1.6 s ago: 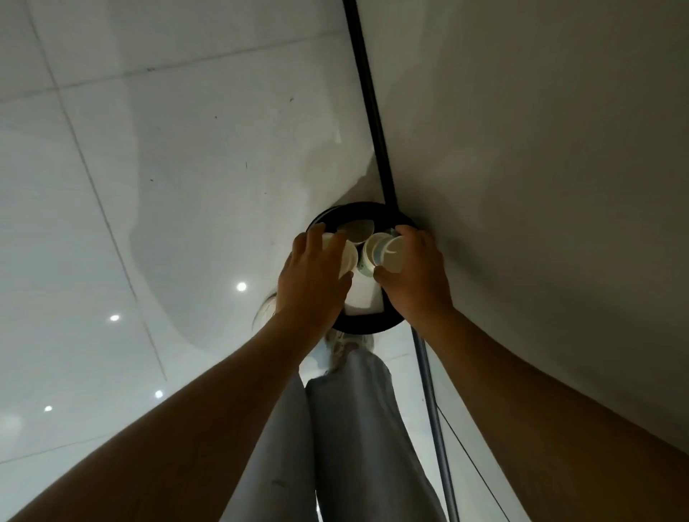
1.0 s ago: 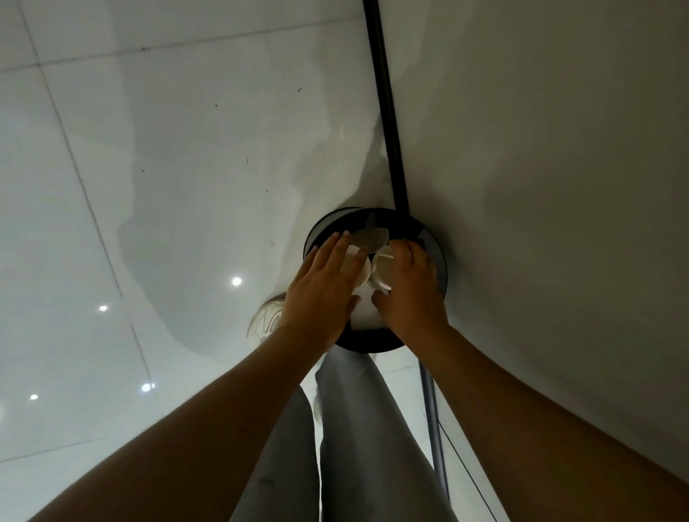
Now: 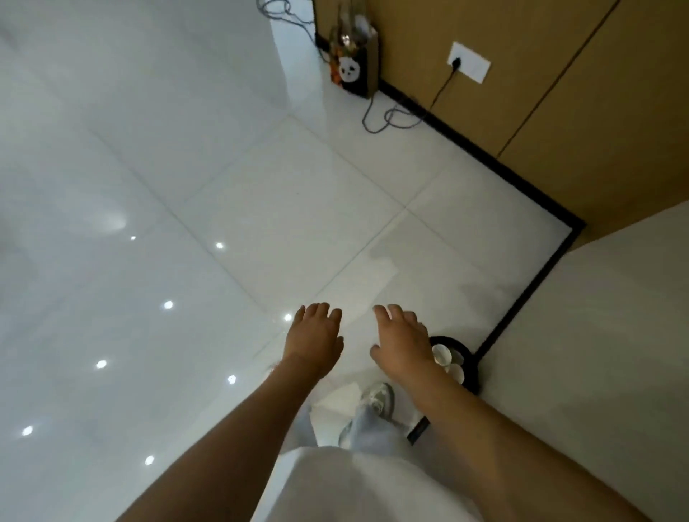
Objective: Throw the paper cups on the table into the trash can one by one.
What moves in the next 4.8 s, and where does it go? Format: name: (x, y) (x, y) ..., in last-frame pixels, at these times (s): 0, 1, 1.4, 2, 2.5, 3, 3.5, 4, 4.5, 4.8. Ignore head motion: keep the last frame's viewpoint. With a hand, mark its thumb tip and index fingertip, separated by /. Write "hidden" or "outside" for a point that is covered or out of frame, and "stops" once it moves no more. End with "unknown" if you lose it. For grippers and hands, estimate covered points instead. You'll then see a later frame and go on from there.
left hand: (343, 330)/(338, 305) outside outside outside outside outside outside outside outside outside
right hand: (373, 340)/(376, 305) outside outside outside outside outside outside outside outside outside

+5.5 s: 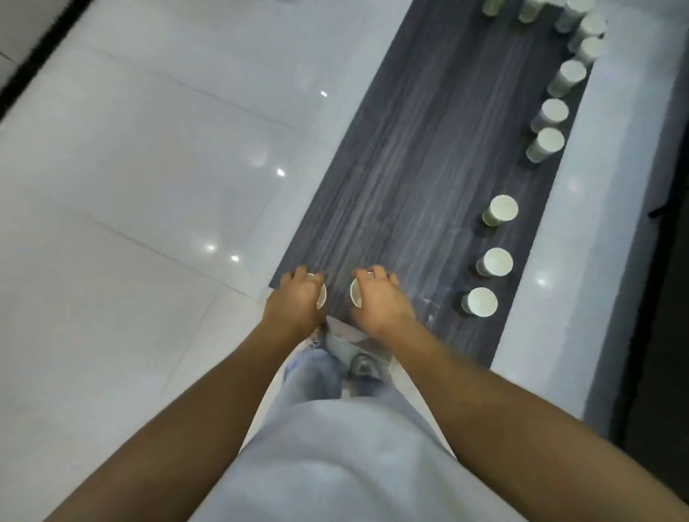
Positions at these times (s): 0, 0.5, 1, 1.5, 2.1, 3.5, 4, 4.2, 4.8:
white paper cup: (317, 292) (76, 400) outside outside outside outside outside outside outside
white paper cup: (361, 292) (118, 366) outside outside outside outside outside outside outside
left hand: (326, 304)/(323, 269) (81, 406)/(55, 368) outside outside outside outside outside outside outside
right hand: (358, 305)/(356, 272) (125, 387)/(102, 344) outside outside outside outside outside outside outside

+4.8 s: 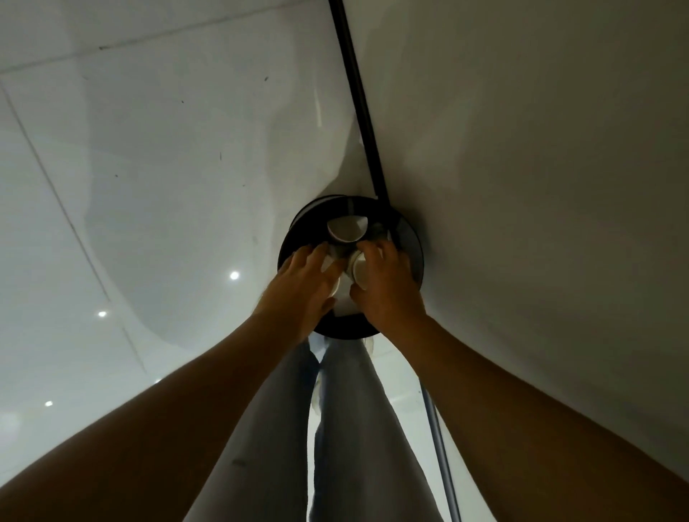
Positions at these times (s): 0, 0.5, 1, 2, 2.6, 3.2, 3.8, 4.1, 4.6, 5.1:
white paper cup: (333, 276) (322, 261) (322, 261) hidden hidden hidden hidden hidden hidden hidden
left hand: (340, 297)/(342, 253) (337, 303)/(333, 246) outside unknown
right hand: (348, 279)/(360, 237) (357, 294)/(366, 239) outside unknown

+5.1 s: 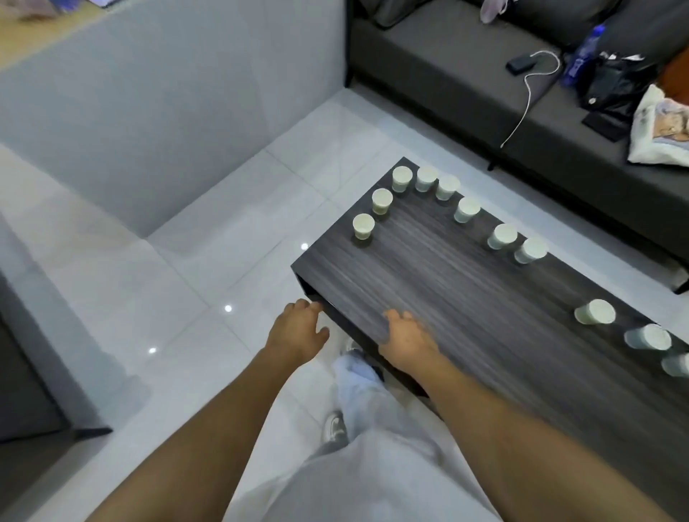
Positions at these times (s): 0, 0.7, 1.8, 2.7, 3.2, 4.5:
white and green paper cup: (364, 226) (364, 226) (354, 231) (410, 338) outside hidden
white and green paper cup: (381, 201) (381, 201) (390, 225) (411, 396) outside hidden
left hand: (326, 324)/(319, 304) (356, 212)/(352, 205) (357, 237)/(362, 220) (398, 341)/(428, 337) outside unknown
right hand: (381, 343)/(387, 315) (392, 215)/(400, 204) (383, 229)/(390, 213) (395, 388)/(427, 393) outside unknown

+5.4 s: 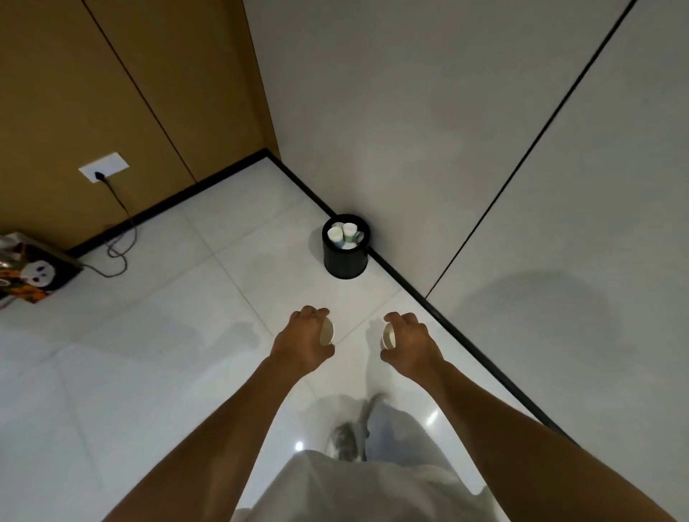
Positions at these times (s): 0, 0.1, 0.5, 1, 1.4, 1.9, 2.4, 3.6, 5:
white and green paper cup: (325, 332) (325, 299) (337, 192) (322, 158) (319, 165) (332, 211) (338, 224) (326, 180) hidden
white and green paper cup: (389, 337) (389, 307) (381, 197) (355, 153) (342, 164) (346, 209) (345, 226) (337, 173) hidden
left hand: (333, 342)/(325, 305) (333, 313)/(325, 281) (342, 215)/(332, 196) (330, 184)/(318, 174) (327, 186)/(316, 179) (341, 224)/(332, 217) (346, 239)/(339, 228) (313, 238)/(294, 244) outside
right hand: (384, 350)/(387, 316) (383, 323)/(386, 292) (378, 223)/(379, 202) (353, 177)/(356, 162) (343, 182)/(346, 172) (346, 222)/(347, 213) (347, 240)/(345, 230) (312, 229)/(291, 230) outside

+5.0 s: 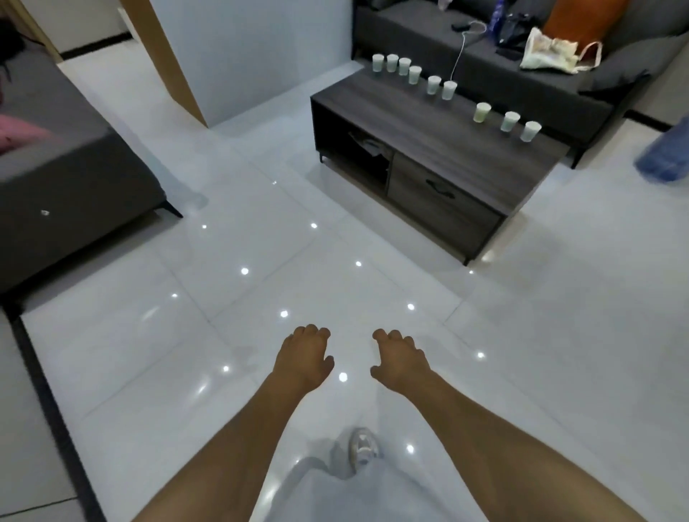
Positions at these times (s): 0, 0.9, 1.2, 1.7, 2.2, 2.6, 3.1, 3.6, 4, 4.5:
left hand: (331, 351)/(326, 330) (231, 147)/(229, 142) (244, 94)/(242, 92) (249, 48)/(249, 47) (274, 15)/(276, 15) outside outside outside outside/(401, 3) (400, 17)/(403, 25)
right hand: (375, 365)/(377, 334) (266, 155)/(269, 145) (273, 104)/(275, 98) (272, 58)/(277, 56) (291, 27)/(300, 28) (320, 9)/(329, 11) (342, 4)/(354, 9) (367, 3)/(375, 10) (383, 9)/(390, 18) (386, 23)/(387, 34)

